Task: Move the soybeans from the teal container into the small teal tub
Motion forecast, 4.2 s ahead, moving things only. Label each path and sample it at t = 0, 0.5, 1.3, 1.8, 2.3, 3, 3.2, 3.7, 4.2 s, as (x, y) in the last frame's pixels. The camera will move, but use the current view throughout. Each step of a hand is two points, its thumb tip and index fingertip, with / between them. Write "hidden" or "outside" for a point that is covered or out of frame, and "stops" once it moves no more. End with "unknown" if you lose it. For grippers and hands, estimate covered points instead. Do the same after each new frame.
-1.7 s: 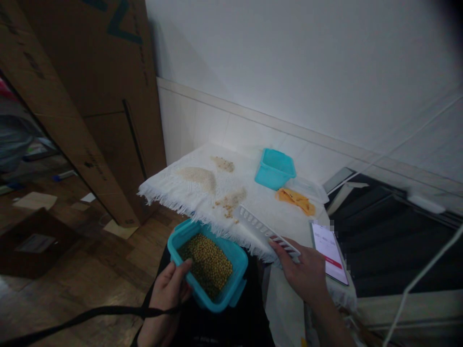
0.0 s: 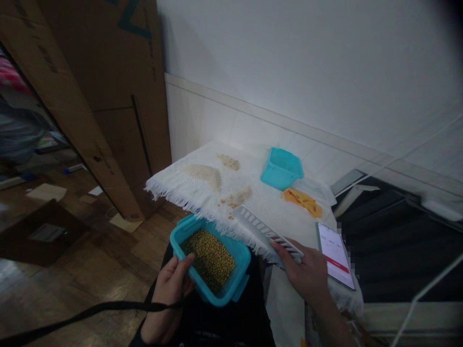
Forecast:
white slotted plastic scraper: (265, 234) (262, 228) (261, 226) (258, 221) (257, 227) (261, 226) (255, 227) (261, 228) (250, 236)
right hand: (277, 245)/(272, 240) (272, 238)/(268, 234) (272, 237)/(268, 233) (267, 231)/(264, 227) (267, 236)/(263, 232) (271, 236)/(266, 232) (266, 236)/(260, 232) (273, 237)/(269, 234) (261, 245)/(255, 240)

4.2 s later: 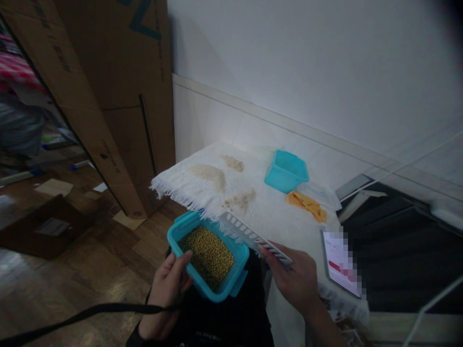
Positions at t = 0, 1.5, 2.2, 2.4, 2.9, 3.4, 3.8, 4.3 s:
white slotted plastic scraper: (255, 238) (244, 211) (239, 214) (238, 216) (275, 206) (268, 205) (264, 210) (254, 197)
right hand: (267, 248)/(260, 243) (254, 221)/(251, 217) (249, 224)/(244, 220) (247, 228)/(242, 223) (281, 214)/(281, 213) (276, 215)/(275, 215) (272, 218)/(271, 217) (264, 203)/(263, 203)

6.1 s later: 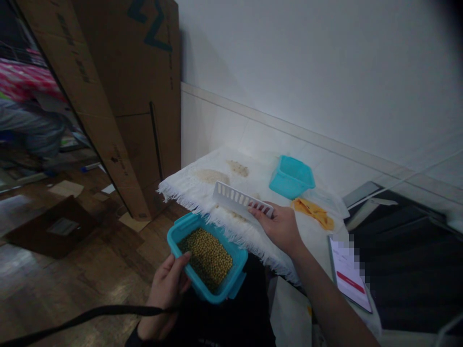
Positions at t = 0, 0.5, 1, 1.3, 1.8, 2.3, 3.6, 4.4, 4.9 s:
teal container of soybeans: (208, 257) (205, 255) (205, 255) (210, 259) (214, 262) stops
white slotted plastic scraper: (242, 201) (243, 204) (251, 215) (267, 217) (267, 219) (266, 223) (280, 235) (277, 233) (276, 234)
left hand: (193, 253)/(190, 260) (191, 252)/(190, 255) (191, 252)/(190, 255) (196, 254)/(193, 260) (199, 257)/(200, 259) stops
right hand: (252, 209)/(250, 207) (251, 212)/(249, 214) (262, 223)/(259, 222) (278, 224)/(275, 222) (278, 227)/(274, 226) (278, 230)/(274, 228) (293, 246)/(289, 245) (289, 245)/(287, 244) (289, 246)/(286, 245)

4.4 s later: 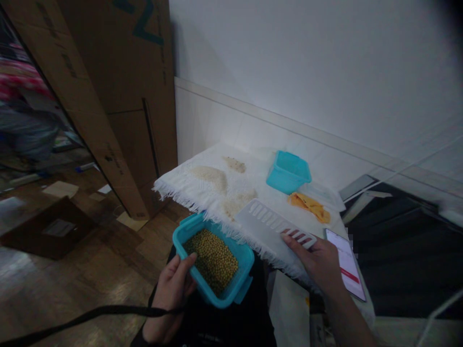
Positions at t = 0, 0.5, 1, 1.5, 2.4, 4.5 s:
white slotted plastic scraper: (273, 227) (272, 228) (265, 225) (263, 214) (281, 203) (269, 203)
right hand: (286, 238)/(284, 238) (285, 240)/(283, 239) (280, 234)/(277, 233) (277, 222)/(275, 220) (293, 208)/(293, 201) (281, 207)/(280, 208)

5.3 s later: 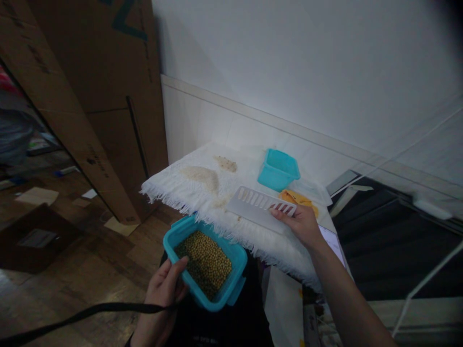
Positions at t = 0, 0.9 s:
white slotted plastic scraper: (260, 207) (277, 224)
right hand: (272, 212)/(270, 211) (288, 233)/(286, 231)

